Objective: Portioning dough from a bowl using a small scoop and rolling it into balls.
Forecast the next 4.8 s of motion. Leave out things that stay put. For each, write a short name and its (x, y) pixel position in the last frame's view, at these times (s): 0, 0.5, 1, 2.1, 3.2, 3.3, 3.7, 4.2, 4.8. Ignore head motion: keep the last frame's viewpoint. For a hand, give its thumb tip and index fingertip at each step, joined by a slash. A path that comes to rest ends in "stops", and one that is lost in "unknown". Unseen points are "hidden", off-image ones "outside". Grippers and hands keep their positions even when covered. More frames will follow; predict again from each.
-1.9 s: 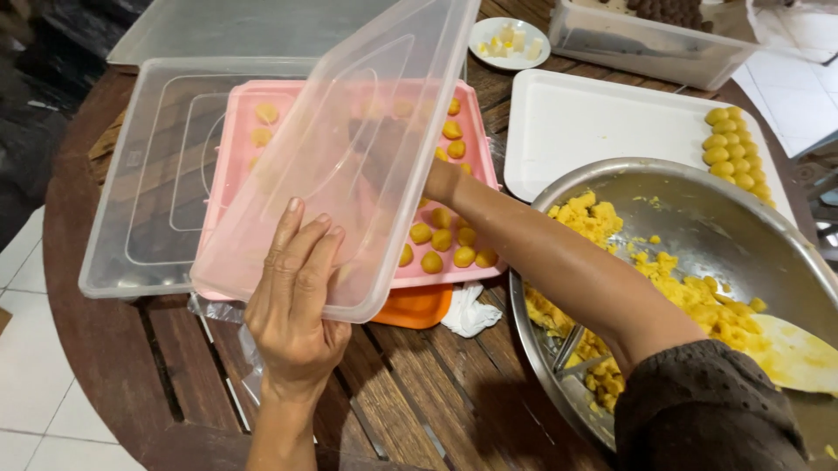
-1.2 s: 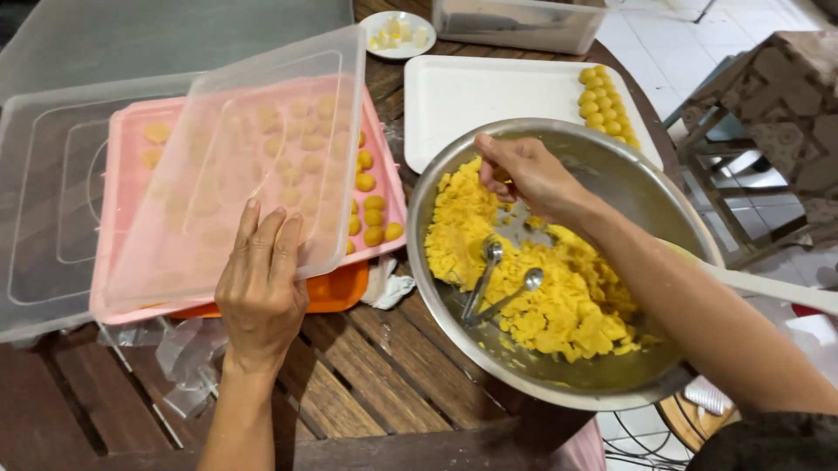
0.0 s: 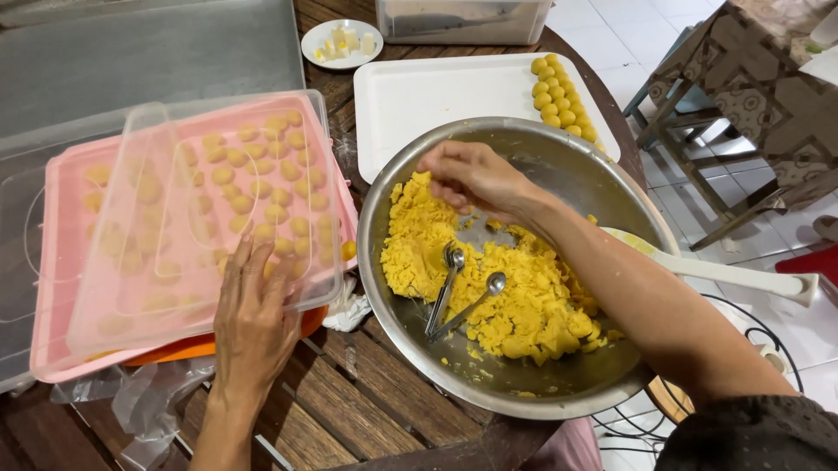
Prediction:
translucent plastic lid: (216, 220) (217, 220) (203, 217) (173, 205) (164, 204) stops
small yellow dough ball: (451, 177) (449, 176) (446, 175) hidden (442, 192) (445, 187) (459, 169) (433, 175) hidden
left hand: (300, 289)/(291, 250) (307, 302)/(286, 250) (296, 277)/(272, 246) (210, 295)/(185, 257) (186, 306)/(167, 266) (188, 308)/(166, 268) (187, 304)/(162, 269) (182, 302)/(154, 271) (138, 328)/(143, 274)
right hand: (428, 166)/(420, 174) (422, 143)/(452, 194) (426, 146)/(422, 177) (418, 187)/(403, 193) (423, 142)/(429, 201) (417, 143)/(435, 202) (441, 127)/(431, 164) (414, 180)/(411, 187) (423, 142)/(457, 192)

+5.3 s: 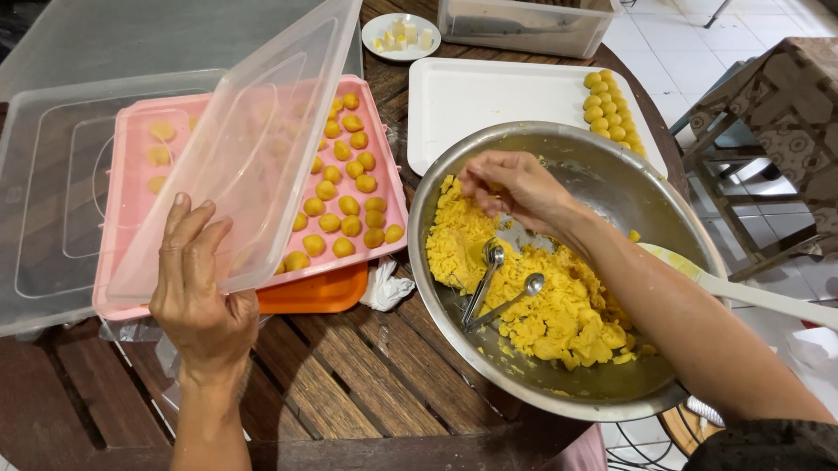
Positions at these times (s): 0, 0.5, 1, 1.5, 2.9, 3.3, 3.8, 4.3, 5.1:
translucent plastic lid: (249, 161) (248, 162) (246, 164) (231, 171) (191, 173) (188, 171) (189, 172) (287, 178) (303, 177)
left hand: (245, 294)/(225, 223) (211, 282)/(224, 225) (246, 298)/(225, 226) (206, 276)/(212, 226) (155, 287)/(166, 227) (155, 280)/(170, 229) (161, 283)/(180, 228) (343, 250)/(324, 229) (362, 273)/(348, 236)
right hand: (470, 168)/(464, 184) (471, 170)/(455, 179) (480, 142)/(463, 186) (478, 146)/(498, 195) (323, 170)/(313, 163) (303, 149)/(290, 142) (325, 134)/(311, 131) (499, 158)/(503, 225) (520, 152)/(520, 221)

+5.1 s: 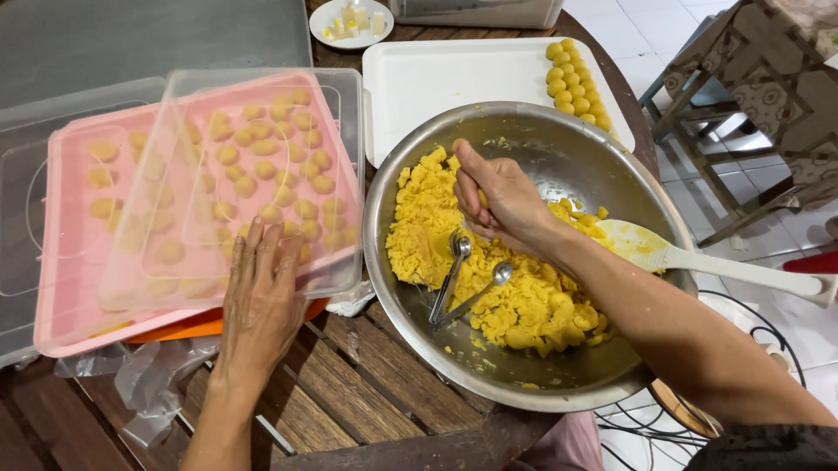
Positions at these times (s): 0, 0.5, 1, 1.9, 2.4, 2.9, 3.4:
translucent plastic lid: (242, 186) (246, 185) (242, 185) (237, 188) (234, 187) (234, 188) (214, 180)
small yellow dough ball: (482, 199) (486, 211) (463, 204) (451, 194) (464, 173) (449, 194) (447, 195)
left hand: (320, 279)/(299, 243) (317, 279)/(301, 243) (320, 279)/(302, 244) (317, 279)/(296, 245) (312, 278)/(292, 244) (296, 271)/(289, 239) (266, 263)/(237, 229)
right hand: (463, 140)/(470, 212) (461, 150)/(453, 207) (436, 181)/(432, 211) (440, 169)/(420, 198) (461, 133)/(433, 180) (439, 166)/(415, 173) (437, 179)/(419, 188)

